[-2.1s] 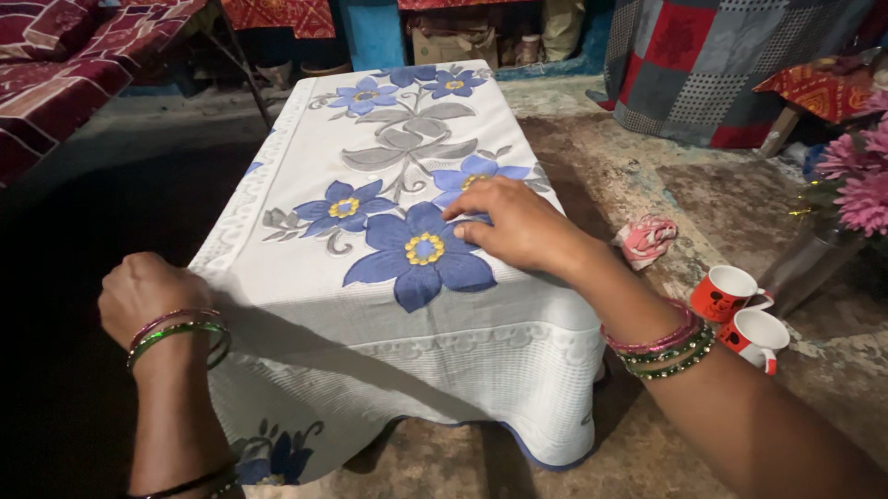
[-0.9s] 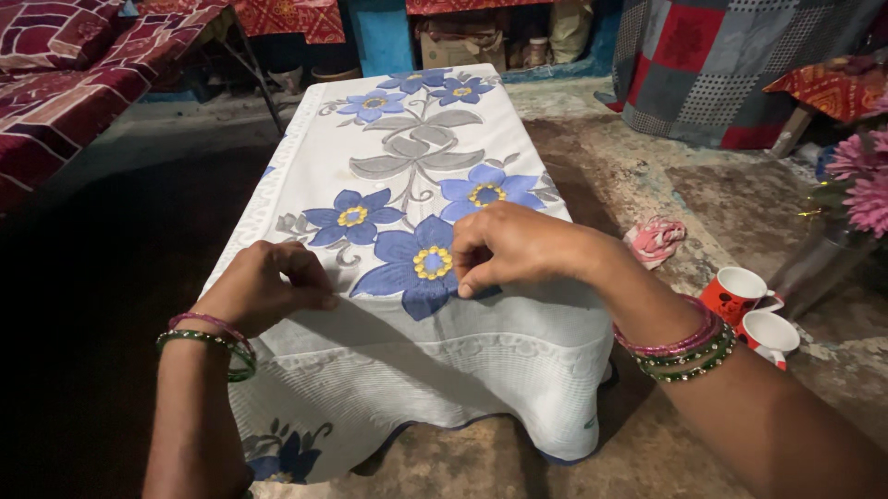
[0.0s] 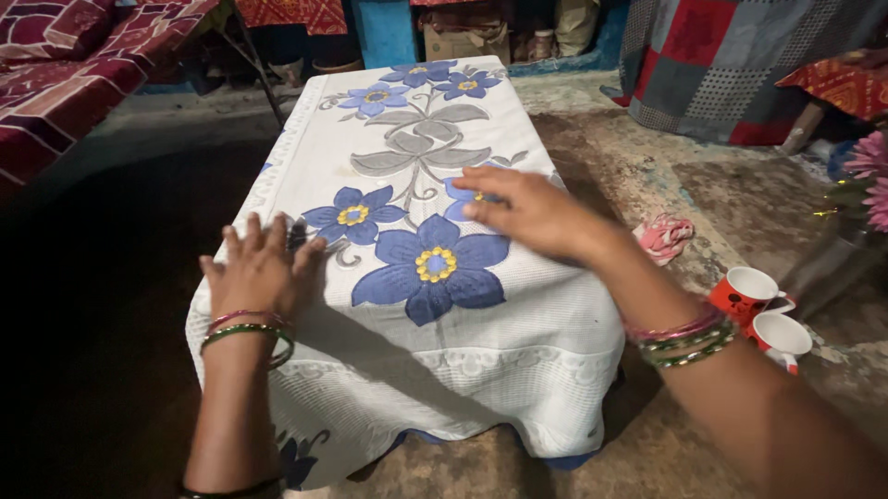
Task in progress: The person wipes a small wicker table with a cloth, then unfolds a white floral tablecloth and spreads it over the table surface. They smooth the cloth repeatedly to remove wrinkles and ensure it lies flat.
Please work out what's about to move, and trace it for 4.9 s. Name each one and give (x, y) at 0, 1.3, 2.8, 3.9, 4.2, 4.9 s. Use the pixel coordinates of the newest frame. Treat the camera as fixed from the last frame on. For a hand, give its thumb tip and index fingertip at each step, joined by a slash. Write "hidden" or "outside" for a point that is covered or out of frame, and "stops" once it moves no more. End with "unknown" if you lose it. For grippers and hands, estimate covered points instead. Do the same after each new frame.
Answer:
white tablecloth with blue flowers: (412, 233) (405, 229) (426, 203) (465, 194) (466, 191) (474, 207)
left hand: (319, 242)/(278, 219) (342, 230)/(308, 212) (415, 179)/(387, 159) (415, 100)/(390, 91) (400, 100)/(377, 90) (394, 80)/(374, 74)
right hand: (464, 223)/(455, 196) (480, 214)/(497, 178) (427, 176)/(434, 146) (446, 97)/(454, 78) (434, 95)/(441, 78) (465, 69)/(473, 57)

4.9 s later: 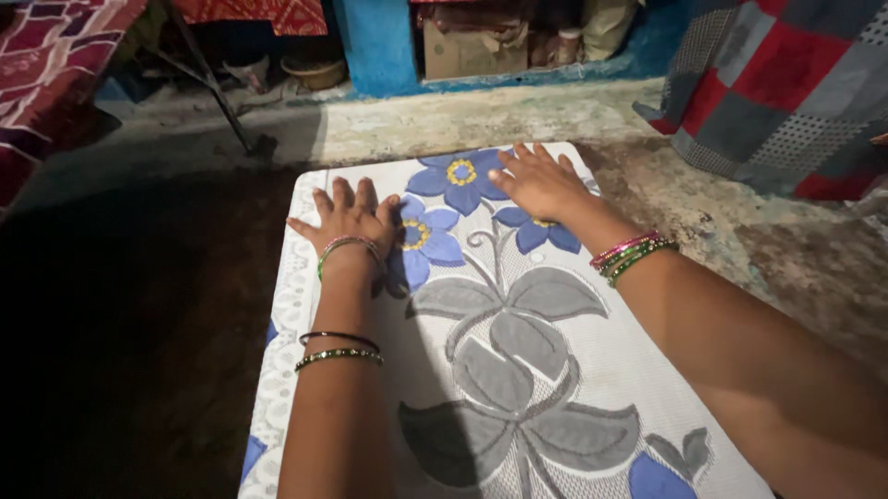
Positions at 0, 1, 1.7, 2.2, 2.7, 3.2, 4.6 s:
white tablecloth with blue flowers: (499, 381) (501, 345) (493, 335) (490, 329) (488, 341) (483, 347) (473, 346)
left hand: (393, 201)/(365, 182) (303, 177)/(299, 175) (295, 178)/(283, 172) (429, 205)/(404, 180) (370, 227)/(341, 196) (347, 231)/(311, 209) (409, 290)/(378, 254)
right hand: (493, 180)/(502, 153) (496, 172)/(509, 142) (474, 176)/(487, 144) (433, 199)/(438, 169) (512, 183)/(529, 156) (514, 182)/(544, 153) (473, 259)/(482, 222)

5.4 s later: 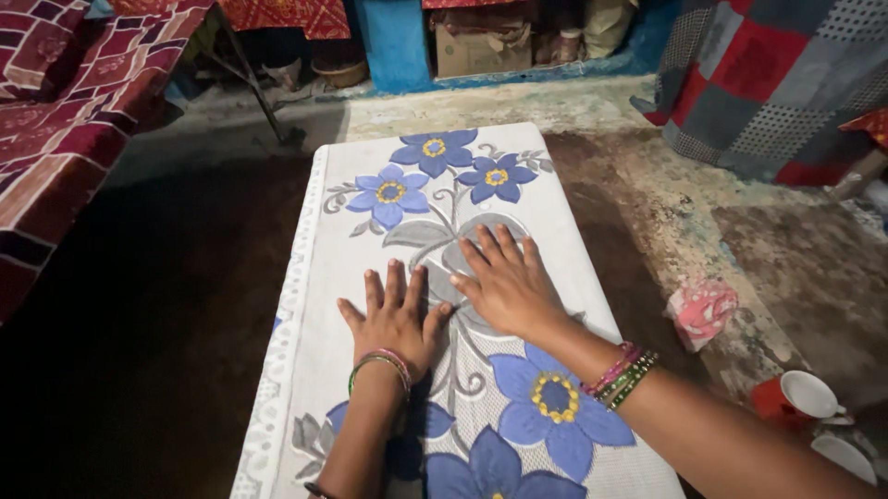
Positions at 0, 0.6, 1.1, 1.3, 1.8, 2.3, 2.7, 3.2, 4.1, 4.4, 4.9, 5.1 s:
white tablecloth with blue flowers: (455, 322) (446, 346) (435, 340) (432, 335) (433, 341) (422, 366) (413, 405) (413, 410) (418, 370) (419, 364) (425, 344) (418, 347)
left hand: (448, 306)/(417, 265) (441, 308)/(410, 267) (428, 295)/(402, 259) (424, 293)/(398, 257) (419, 289)/(398, 251) (367, 381)/(339, 332) (327, 413)/(286, 367) (292, 417)/(248, 382) (183, 405)/(172, 411) (188, 408)/(173, 415) (207, 406)/(222, 404) (211, 402)/(223, 408)
right hand: (457, 282)/(467, 240) (448, 282)/(457, 239) (439, 268)/(450, 229) (432, 267)/(442, 222) (433, 344)/(433, 291) (433, 330)/(442, 290) (427, 395)/(438, 342) (427, 454)/(436, 383) (340, 448)/(342, 377) (339, 450)/(340, 378) (323, 460)/(329, 383) (320, 455)/(326, 379)

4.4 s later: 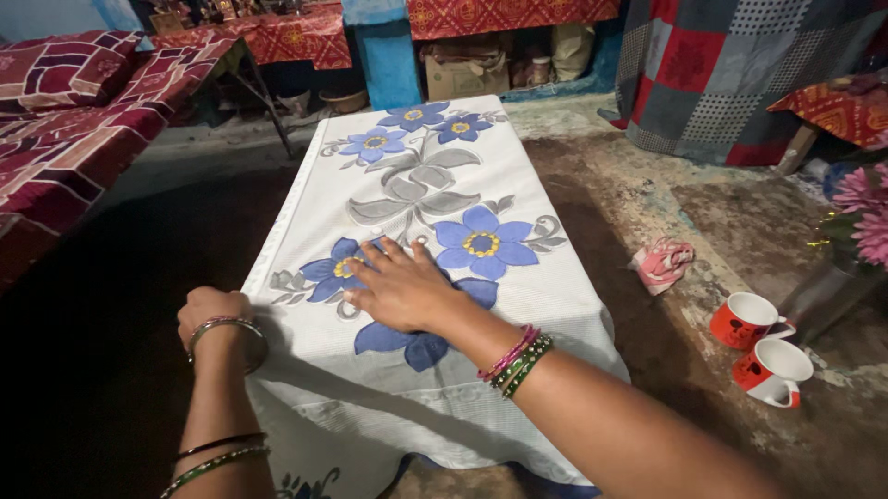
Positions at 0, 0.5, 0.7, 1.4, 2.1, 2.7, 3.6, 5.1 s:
white tablecloth with blue flowers: (412, 263) (418, 258) (412, 257) (406, 254) (393, 257) (397, 263) (406, 266) (409, 277)
left hand: (232, 301)/(219, 311) (242, 321)/(253, 325) (247, 310)/(255, 323) (229, 297)/(228, 309) (240, 291)/(242, 298) (276, 295)/(249, 277) (339, 310)/(330, 294) (305, 309)/(281, 285)
right hand: (351, 297)/(351, 258) (340, 302)/(343, 262) (337, 301)/(340, 261) (323, 295)/(327, 256) (315, 295)/(321, 255) (358, 291)/(363, 251) (426, 290)/(428, 258) (415, 301)/(414, 260)

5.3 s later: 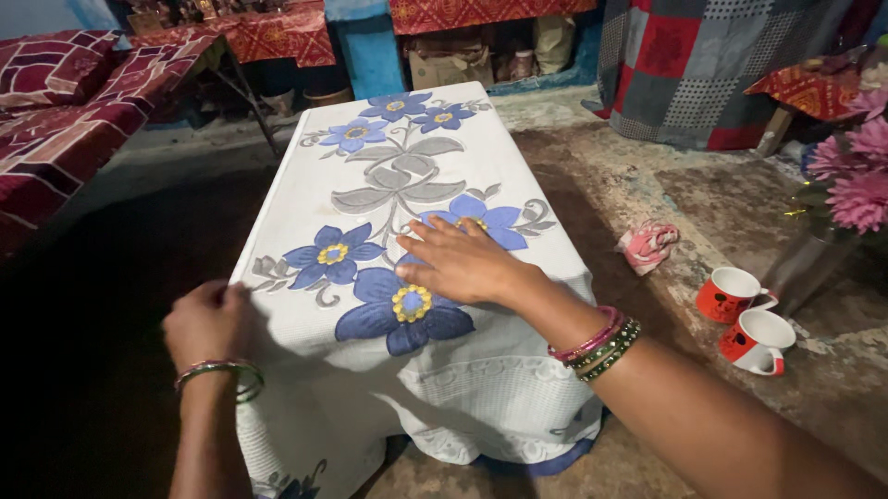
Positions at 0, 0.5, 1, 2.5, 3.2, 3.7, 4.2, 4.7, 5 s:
left hand: (241, 284)/(226, 283) (218, 293)/(203, 300) (232, 279)/(208, 262) (313, 278)/(287, 258) (359, 267)/(336, 241) (347, 277)/(323, 252) (371, 248)/(339, 230) (394, 218)/(359, 197) (394, 208)/(363, 192)
right hand: (404, 275)/(403, 239) (403, 274)/(401, 238) (412, 265)/(412, 230) (469, 233)/(482, 197) (432, 249)/(441, 213) (485, 248)/(491, 213) (444, 233)/(452, 201) (440, 196)/(446, 166) (440, 193)/(446, 167)

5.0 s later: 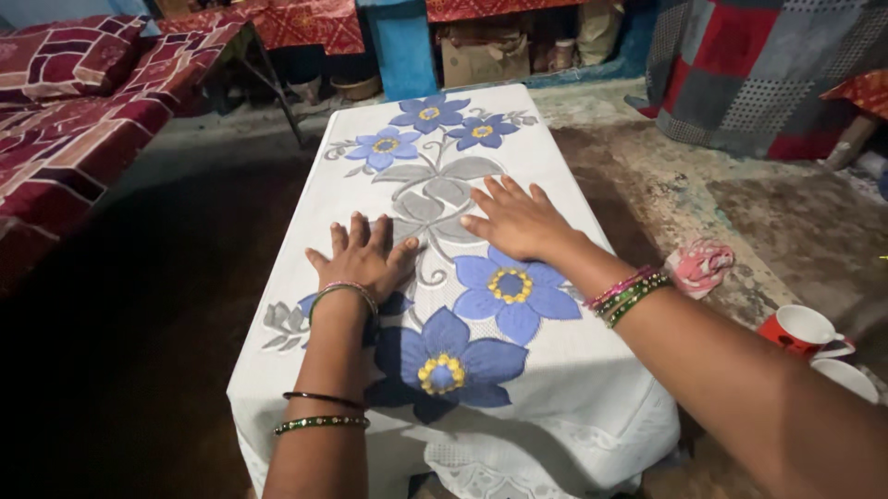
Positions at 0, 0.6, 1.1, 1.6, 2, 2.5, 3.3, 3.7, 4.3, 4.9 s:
white tablecloth with blue flowers: (433, 288) (435, 283) (440, 278) (452, 264) (453, 257) (454, 262) (464, 262) stops
left hand: (416, 242)/(383, 218) (415, 243)/(385, 219) (422, 242)/(394, 218) (421, 176)/(403, 164) (419, 171)/(402, 162) (429, 153)/(410, 146) (417, 143)/(381, 139) (412, 139)/(373, 136) (410, 141)/(370, 141) (394, 145)/(337, 155)
right hand: (468, 224)/(476, 191) (466, 226)/(474, 192) (470, 227)/(479, 198) (468, 164)/(476, 140) (469, 157)/(478, 141) (468, 139)/(476, 126) (476, 130)/(487, 109) (472, 129)/(482, 111) (472, 131)/(482, 112) (480, 124)/(499, 110)

